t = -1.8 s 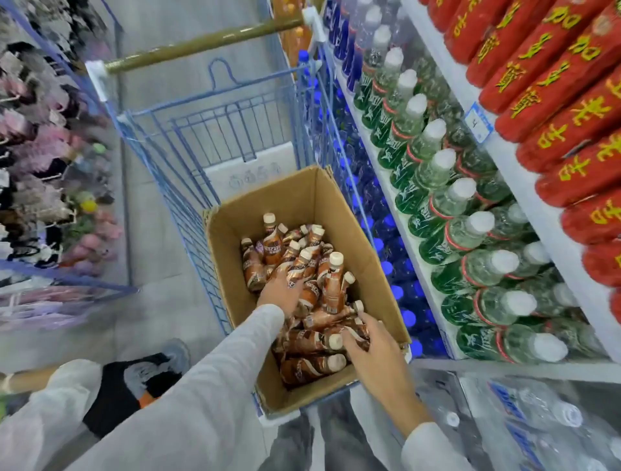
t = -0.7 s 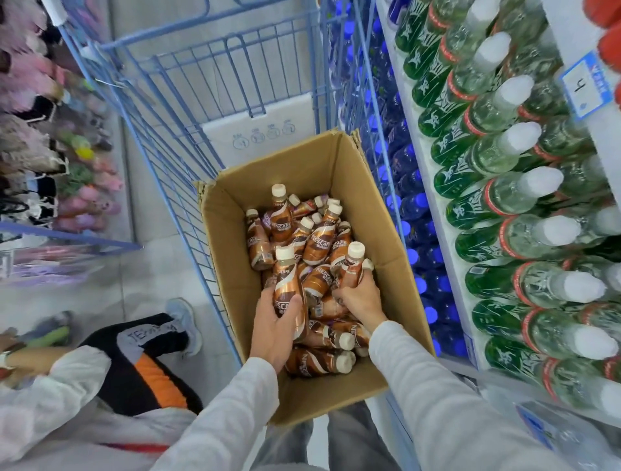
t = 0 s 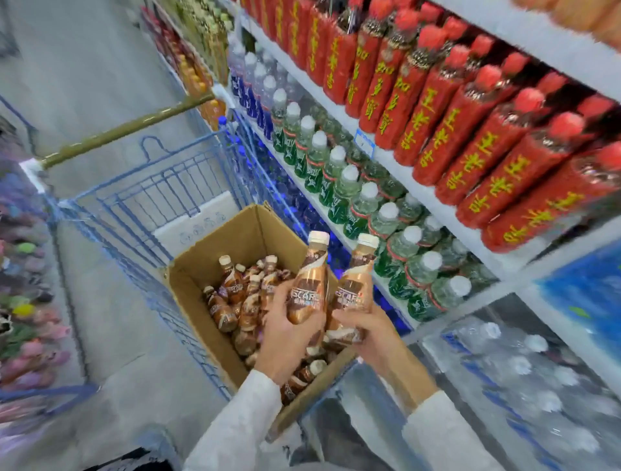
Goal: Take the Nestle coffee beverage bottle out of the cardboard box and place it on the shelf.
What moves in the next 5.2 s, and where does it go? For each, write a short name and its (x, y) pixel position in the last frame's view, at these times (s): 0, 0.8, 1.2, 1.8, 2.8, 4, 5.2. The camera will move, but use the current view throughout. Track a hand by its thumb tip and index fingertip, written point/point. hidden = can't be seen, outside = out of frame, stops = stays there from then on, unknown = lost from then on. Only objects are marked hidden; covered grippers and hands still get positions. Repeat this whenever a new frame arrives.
brown Nescafe coffee bottle: (309, 283) outside outside outside outside outside outside
brown Nescafe coffee bottle: (352, 291) outside outside outside outside outside outside
left hand: (326, 317)/(309, 284) outside outside outside outside outside outside
right hand: (327, 323)/(329, 302) outside outside outside outside outside outside

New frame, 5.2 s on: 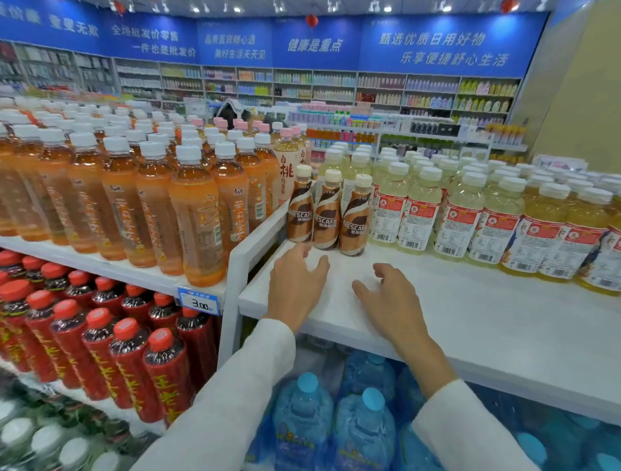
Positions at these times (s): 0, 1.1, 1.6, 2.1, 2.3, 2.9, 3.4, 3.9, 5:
brown Nescafe coffee bottle: hidden outside outside outside outside outside outside (231, 398) (321, 254)
brown Nescafe coffee bottle: hidden outside outside outside outside outside outside (316, 390) (374, 265)
left hand: (327, 254)/(309, 242) outside outside outside outside outside outside (252, 456)/(232, 404) (336, 288)/(311, 251)
right hand: (356, 277)/(375, 260) outside outside outside outside outside outside (291, 432)/(321, 375) (350, 296)/(383, 273)

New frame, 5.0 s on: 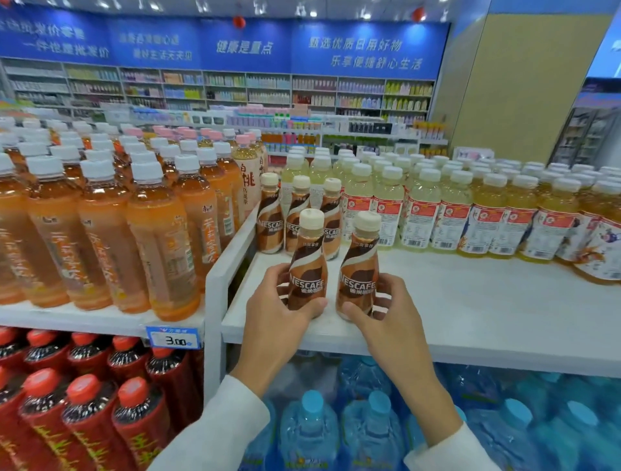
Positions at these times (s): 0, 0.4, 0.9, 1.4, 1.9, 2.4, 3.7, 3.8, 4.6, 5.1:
brown Nescafe coffee bottle: (308, 264) (315, 258) (355, 233) (359, 221) (362, 219) (362, 218) (357, 225) stops
brown Nescafe coffee bottle: (359, 268) (356, 261) (389, 236) (391, 224) (395, 221) (396, 218) (382, 218) stops
left hand: (328, 297)/(295, 263) (330, 291)/(301, 260) (366, 261)/(341, 243) (366, 250)/(341, 241) (367, 246)/(347, 238) (366, 244)/(343, 236) (308, 231)/(288, 229) (311, 233)/(291, 229) (310, 235)/(284, 228) (312, 236)/(280, 227)
right hand: (342, 303)/(370, 275) (341, 298)/(366, 271) (372, 266)/(390, 245) (373, 254)/(386, 235) (378, 252)/(390, 232) (377, 250)/(387, 229) (335, 189)/(336, 168) (335, 188)/(336, 172) (329, 188)/(336, 184) (327, 187)/(337, 183)

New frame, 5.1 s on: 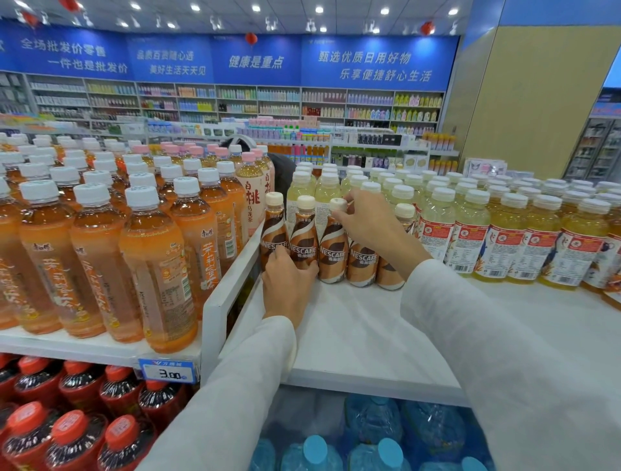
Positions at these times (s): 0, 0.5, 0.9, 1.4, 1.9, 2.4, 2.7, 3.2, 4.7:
brown Nescafe coffee bottle: (391, 272) (391, 272) (391, 272) (399, 246) stops
left hand: (317, 259)/(285, 248) (316, 258)/(288, 250) (279, 237)/(260, 214) (280, 234)/(267, 216) (279, 235)/(262, 217) (281, 246)/(266, 221) (278, 274)/(263, 257) outside/(163, 469) outside
right hand: (334, 209)/(344, 203) (334, 208)/(343, 202) (404, 256)/(426, 241) (381, 273)/(399, 250) (381, 271)/(404, 251) (384, 275)/(402, 257) (398, 305)/(405, 287) (324, 469)/(321, 429) outside

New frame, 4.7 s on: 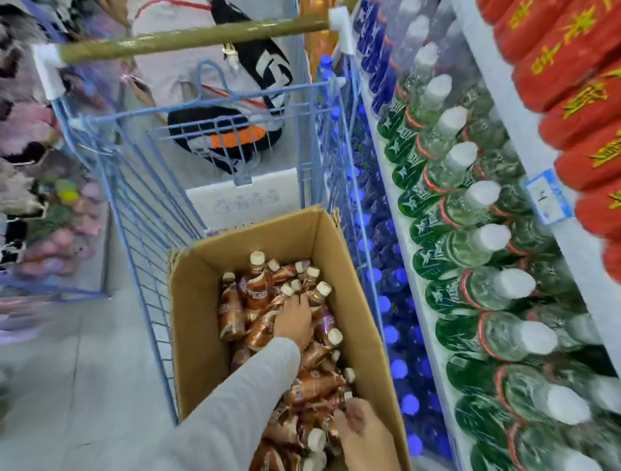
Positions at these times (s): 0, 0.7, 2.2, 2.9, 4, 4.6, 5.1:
brown Nescafe coffee bottle: (303, 306) (249, 390) hidden hidden hidden hidden hidden
left hand: (307, 319)/(299, 294) (258, 384)/(247, 364) unknown
right hand: (327, 416)/(334, 409) (297, 341)/(323, 336) unknown

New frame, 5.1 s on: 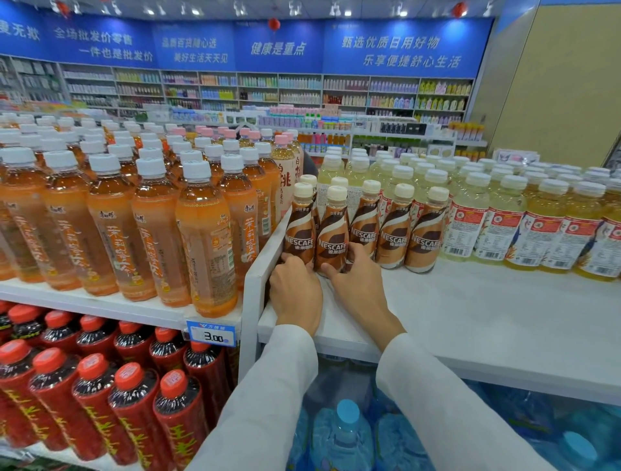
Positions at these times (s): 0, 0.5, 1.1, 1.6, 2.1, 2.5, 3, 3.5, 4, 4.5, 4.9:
brown Nescafe coffee bottle: hidden hidden hidden outside outside outside outside outside outside outside (264, 451)
brown Nescafe coffee bottle: hidden hidden hidden hidden outside outside outside outside outside outside (361, 438)
left hand: (310, 264)/(290, 255) (311, 261)/(292, 255) (295, 307)/(282, 283) outside unknown
right hand: (323, 262)/(345, 241) (321, 263)/(344, 243) (356, 320)/(360, 297) outside outside outside outside outside outside outside outside/(345, 454)

